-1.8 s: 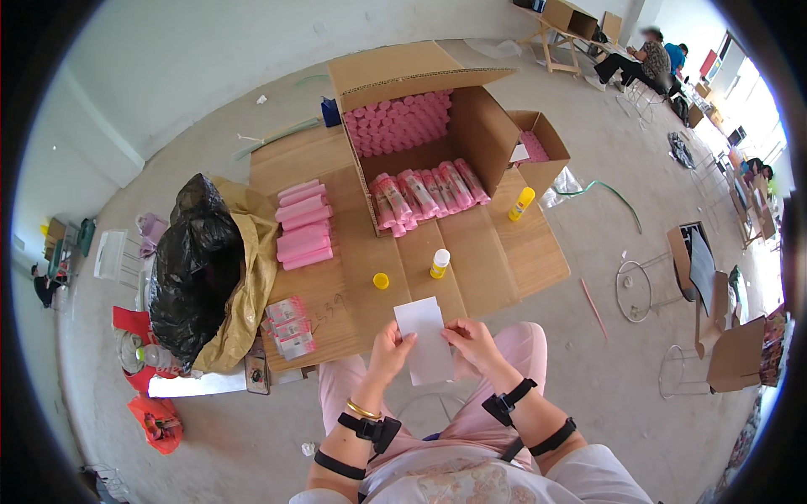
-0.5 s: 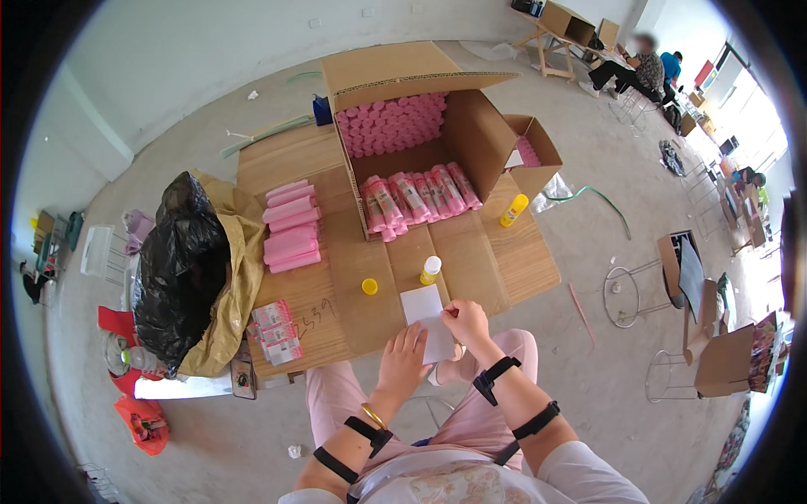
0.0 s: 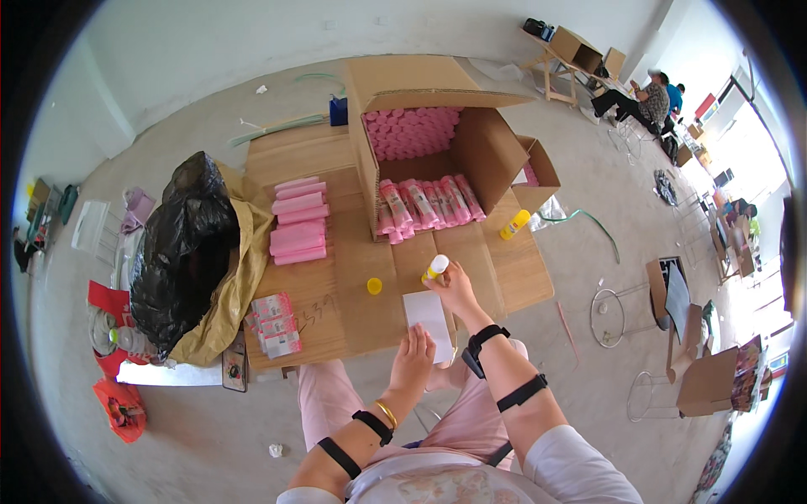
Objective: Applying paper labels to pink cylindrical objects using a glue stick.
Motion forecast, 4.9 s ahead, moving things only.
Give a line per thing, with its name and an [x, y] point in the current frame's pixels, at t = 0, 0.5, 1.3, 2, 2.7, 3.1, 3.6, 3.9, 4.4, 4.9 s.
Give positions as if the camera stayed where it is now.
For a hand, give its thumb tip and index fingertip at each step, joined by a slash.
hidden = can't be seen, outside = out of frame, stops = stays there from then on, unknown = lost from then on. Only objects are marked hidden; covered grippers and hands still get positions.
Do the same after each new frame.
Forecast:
stack of white paper labels: [427, 321] [426, 323] [410, 324] stops
uncapped yellow glue stick: [435, 268] [445, 309] [448, 346] [429, 309] [407, 311] [408, 305] [402, 290] [405, 283] [420, 282] [419, 291]
left hand: [420, 354]/[422, 332] [435, 362]/[422, 330] [447, 346]/[445, 334] [433, 377]/[432, 341] [430, 367]/[433, 340] [431, 365]/[434, 339] unknown
right hand: [425, 281]/[436, 264] [457, 308]/[453, 309] [477, 330]/[465, 348] [427, 316]/[432, 302] [410, 320]/[408, 305] [410, 311]/[409, 298] [407, 296]/[408, 283] [408, 292]/[410, 280] [418, 292]/[424, 280] [421, 297]/[427, 285]

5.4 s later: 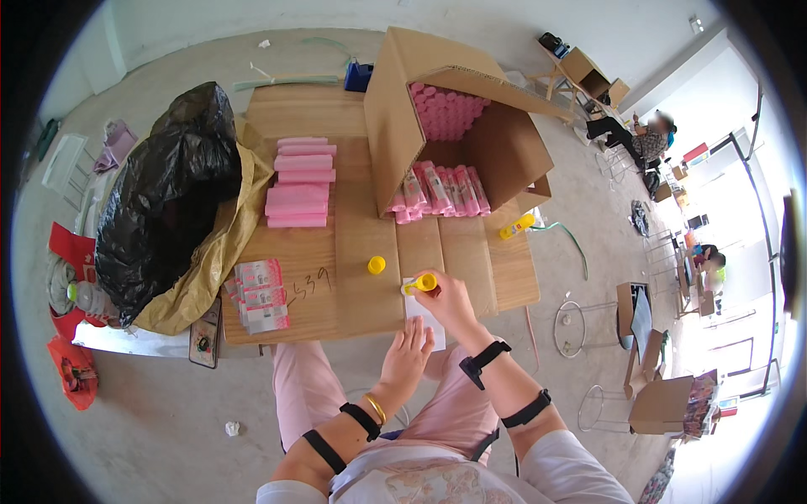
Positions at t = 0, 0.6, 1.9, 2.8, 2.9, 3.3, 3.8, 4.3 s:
uncapped yellow glue stick: [421, 283] [432, 290] [448, 300] [456, 299] [457, 298] [456, 271] [423, 272] [450, 278]
right hand: [419, 291]/[424, 279] [426, 298]/[432, 285] [437, 308]/[442, 294] [448, 306]/[453, 294] [449, 305]/[453, 294] [447, 277]/[454, 268] [417, 278]/[425, 268] [439, 283]/[447, 275]

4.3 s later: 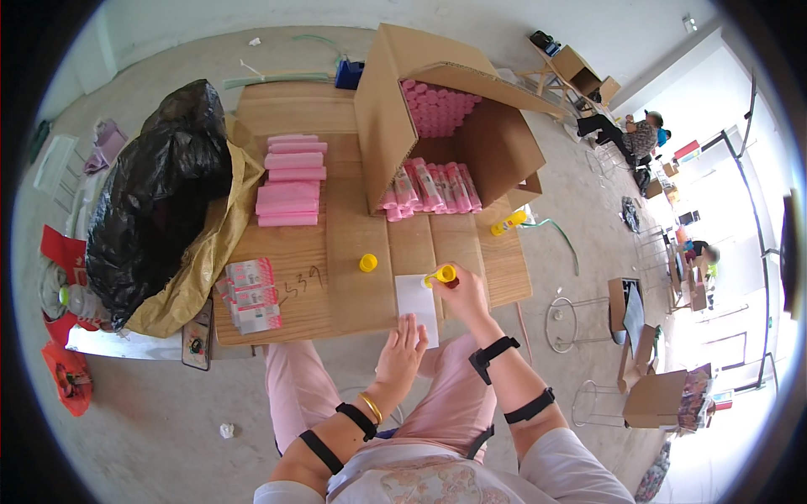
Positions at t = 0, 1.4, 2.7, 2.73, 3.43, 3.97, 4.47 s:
uncapped yellow glue stick: [441, 275] [414, 298] [441, 294] [449, 292] [436, 292] [429, 288] [418, 280]
right hand: [431, 280]/[439, 272] [407, 306]/[413, 293] [429, 301]/[433, 289] [439, 299]/[443, 286] [422, 302]/[426, 289] [418, 296]/[424, 281] [410, 288]/[415, 275]

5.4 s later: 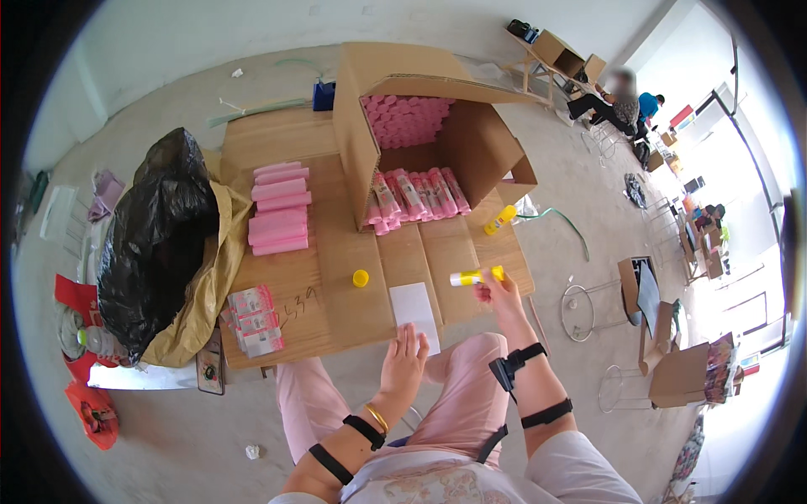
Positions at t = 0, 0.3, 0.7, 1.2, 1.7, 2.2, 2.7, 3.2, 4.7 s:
white paper label: hidden hidden hidden [404, 322] [403, 319] [383, 313] [316, 331] [284, 347] [346, 316]
uncapped yellow glue stick: [477, 277] [501, 297] [487, 284] [464, 274] stops
pink plastic bag roll: [280, 248] [280, 248] [280, 248] [280, 248] [280, 248] [280, 248] [280, 248] [280, 248] [440, 323]
left hand: [419, 359]/[421, 334] [427, 351]/[416, 327] [384, 359]/[378, 359] [397, 355]/[395, 368] [399, 333]/[395, 334] [382, 324]/[376, 315] [318, 343]/[305, 332] [285, 360]/[277, 354] [341, 329]/[335, 325]
right hand: [482, 272]/[480, 275] [509, 298]/[497, 297] [466, 294]/[474, 278] [443, 284]/[455, 270] [466, 302]/[485, 280] [457, 321]/[469, 308] [406, 312]/[411, 303] [306, 241]/[303, 231] [461, 336]/[445, 319]

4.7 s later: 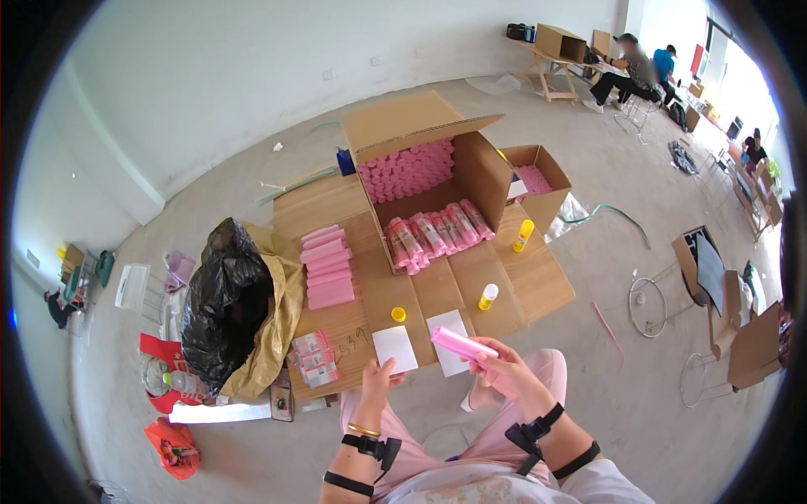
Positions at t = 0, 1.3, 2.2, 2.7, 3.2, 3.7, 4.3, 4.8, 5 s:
pink plastic bag roll: [463, 344] [423, 387] [426, 397] [428, 397] [431, 394] [445, 387] [446, 388] [445, 380] [443, 379]
left hand: [390, 361]/[387, 358] [393, 385]/[398, 390] [379, 399]/[374, 381] [395, 396]/[399, 396] [396, 396]/[400, 388] [437, 398]/[428, 386] [433, 394]/[430, 385] [417, 385]/[419, 395] [406, 384]/[412, 398]
right hand: [483, 353]/[470, 339] [454, 364]/[450, 373] [465, 377]/[454, 375] [462, 377]/[447, 377] [458, 385]/[445, 386] [477, 368]/[473, 374] [485, 365]/[479, 372] [485, 351]/[487, 360] [479, 349]/[479, 357]

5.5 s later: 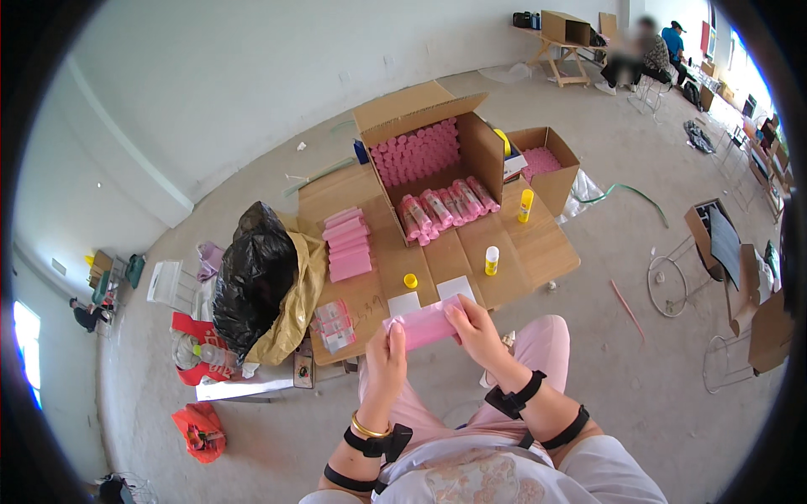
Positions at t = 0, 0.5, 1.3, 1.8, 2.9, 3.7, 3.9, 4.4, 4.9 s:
white paper label: [403, 304] [403, 304] [406, 317] [422, 296] [364, 343] [378, 356] [375, 374] [391, 393] [394, 397]
pink plastic bag roll: [425, 325] [424, 343] [469, 315] [421, 316] [367, 355] [397, 361] [396, 374] [399, 376] [400, 379]
left hand: [398, 324]/[406, 338] [402, 338]/[407, 342] [404, 337]/[390, 346] [411, 332]/[413, 317] [365, 359]/[372, 354] [368, 369]/[370, 359] [374, 382]/[377, 371] stops
right hand: [445, 309]/[450, 321] [438, 327]/[438, 335] [494, 302]/[493, 311] [453, 304]/[447, 305] [407, 356]/[395, 348] [415, 369]/[413, 350] [418, 382]/[416, 362] [419, 376]/[416, 363] [421, 379]/[410, 368]

